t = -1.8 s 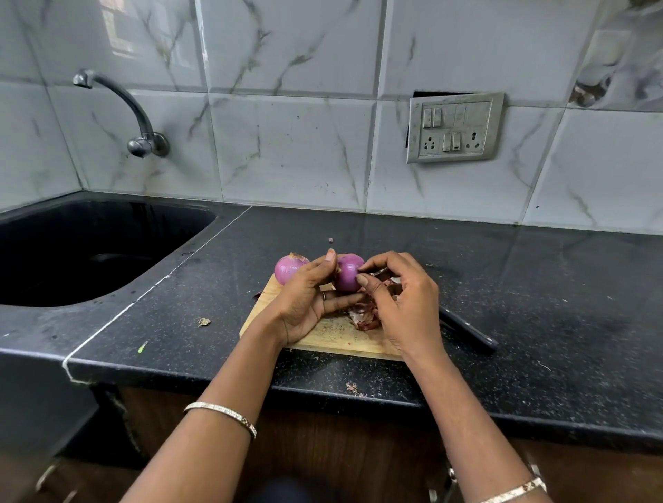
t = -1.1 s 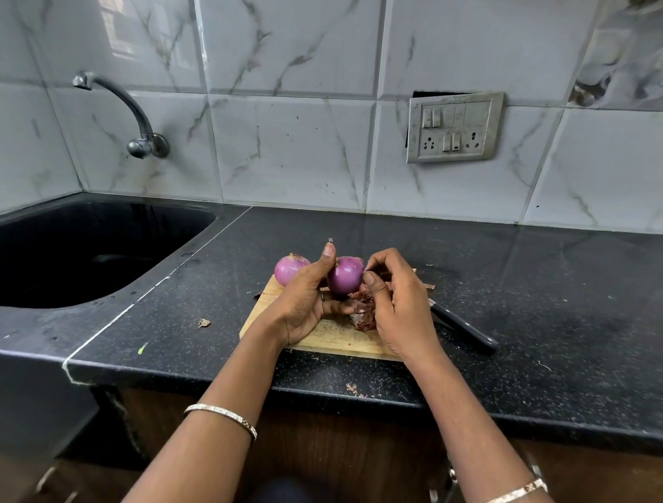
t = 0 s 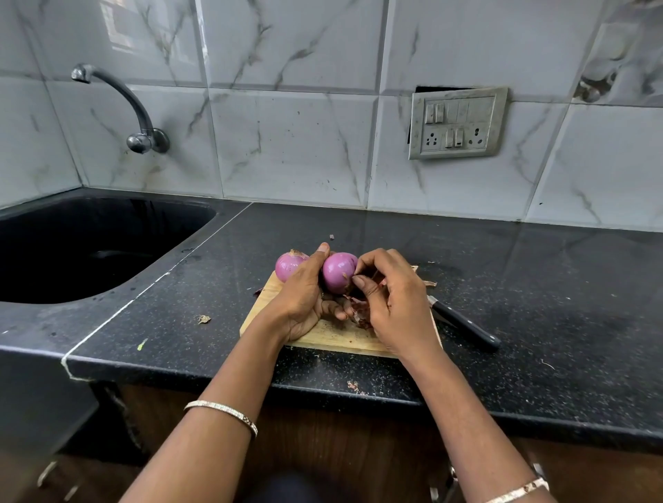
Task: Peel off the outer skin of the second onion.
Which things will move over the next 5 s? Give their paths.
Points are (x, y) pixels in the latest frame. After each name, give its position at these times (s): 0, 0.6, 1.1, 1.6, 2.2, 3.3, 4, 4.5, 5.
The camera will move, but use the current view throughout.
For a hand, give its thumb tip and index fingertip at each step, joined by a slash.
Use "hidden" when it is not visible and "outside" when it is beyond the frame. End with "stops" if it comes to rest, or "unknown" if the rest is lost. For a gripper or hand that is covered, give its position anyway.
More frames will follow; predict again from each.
left hand: (331, 244)/(360, 278) (329, 245)/(358, 277) (326, 239)/(360, 275) (346, 242)/(376, 283) (349, 244)/(374, 283) (350, 245)/(376, 283) (346, 253)/(371, 282) (343, 255)/(368, 281) (337, 256)/(363, 283)
right hand: (357, 275)/(357, 274) (351, 276)/(356, 259) (356, 275)/(361, 273) (347, 275)/(362, 258) (363, 271)/(365, 262) (371, 276)/(367, 264) (362, 277)/(362, 263) (368, 275)/(363, 265) (353, 274)/(358, 265)

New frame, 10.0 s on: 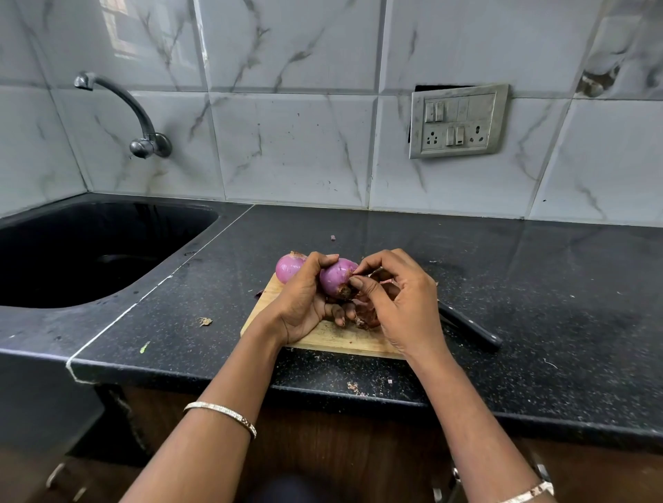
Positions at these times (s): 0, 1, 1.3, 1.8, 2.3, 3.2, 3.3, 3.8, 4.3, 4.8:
left hand: (336, 257)/(362, 282) (337, 257)/(361, 283) (337, 258)/(361, 281) (336, 256)/(360, 285) (330, 249)/(356, 276) (348, 254)/(353, 266) (351, 255)/(351, 265) (344, 246)/(360, 277) (349, 250)/(355, 276) (349, 254)/(359, 277)
right hand: (353, 276)/(358, 272) (369, 272)/(366, 271) (359, 272)/(358, 268) (365, 275)/(360, 274) (367, 275)/(363, 272) (359, 273)/(362, 271) (364, 275)/(363, 273) (367, 274)/(367, 269) (358, 276)/(360, 274) (362, 272)/(362, 264)

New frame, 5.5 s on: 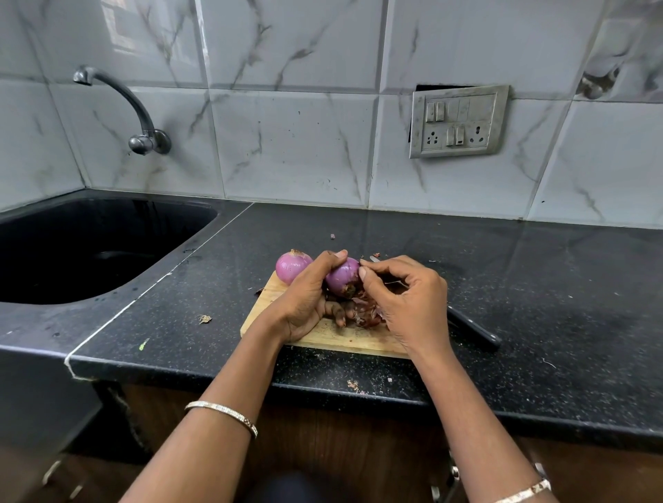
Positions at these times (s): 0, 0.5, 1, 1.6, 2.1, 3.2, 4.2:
black-handled knife: (459, 318) (459, 318) (459, 318) (459, 318) (459, 318) (459, 318) (427, 295)
left hand: (348, 252)/(369, 275) (350, 253)/(368, 274) (350, 256)/(364, 274) (343, 247)/(367, 280) (340, 243)/(364, 284) (332, 237)/(362, 280) (342, 249)/(347, 262)
right hand: (362, 270)/(362, 265) (361, 270)/(363, 269) (359, 272)/(364, 271) (353, 280)/(352, 256) (358, 277)/(358, 273) (375, 275)/(371, 267) (436, 306)/(440, 301)

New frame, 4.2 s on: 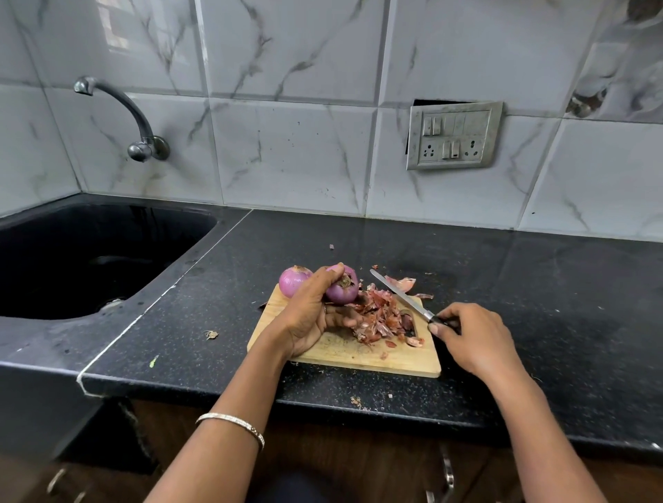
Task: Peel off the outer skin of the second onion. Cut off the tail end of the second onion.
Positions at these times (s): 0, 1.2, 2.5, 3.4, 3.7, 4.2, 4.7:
purple onion: (342, 285) (334, 288) (322, 294) (312, 312) stops
black-handled knife: (425, 313) (352, 291) (354, 324) (331, 336) (325, 323) stops
left hand: (345, 268)/(348, 279) (334, 257)/(358, 282) (324, 283)/(338, 275) (329, 338)/(312, 295) (323, 337)/(310, 299) stops
right hand: (432, 322)/(436, 316) (356, 299)/(351, 258) (357, 319)/(353, 284) (333, 344)/(338, 305) (326, 347)/(334, 300) (329, 355)/(330, 304) (334, 346)/(332, 305)

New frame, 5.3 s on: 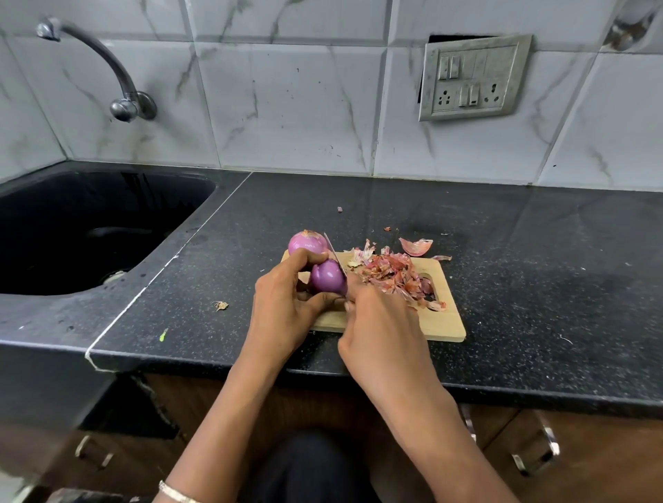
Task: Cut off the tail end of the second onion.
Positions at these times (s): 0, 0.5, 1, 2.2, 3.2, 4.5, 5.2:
black-handled knife: (343, 271) (353, 289) (352, 288) (347, 279) (356, 279) (369, 262) (408, 249)
left hand: (336, 300)/(326, 262) (342, 301)/(328, 262) (344, 298)/(326, 262) (343, 294)/(323, 258) (342, 295)/(322, 257) (346, 300)/(330, 254) (341, 286)/(319, 253)
right hand: (349, 306)/(345, 268) (358, 322)/(354, 269) (361, 319)/(356, 268) (357, 312)/(349, 261) (367, 303)/(360, 264) (349, 276)/(347, 272) (387, 259)/(384, 244)

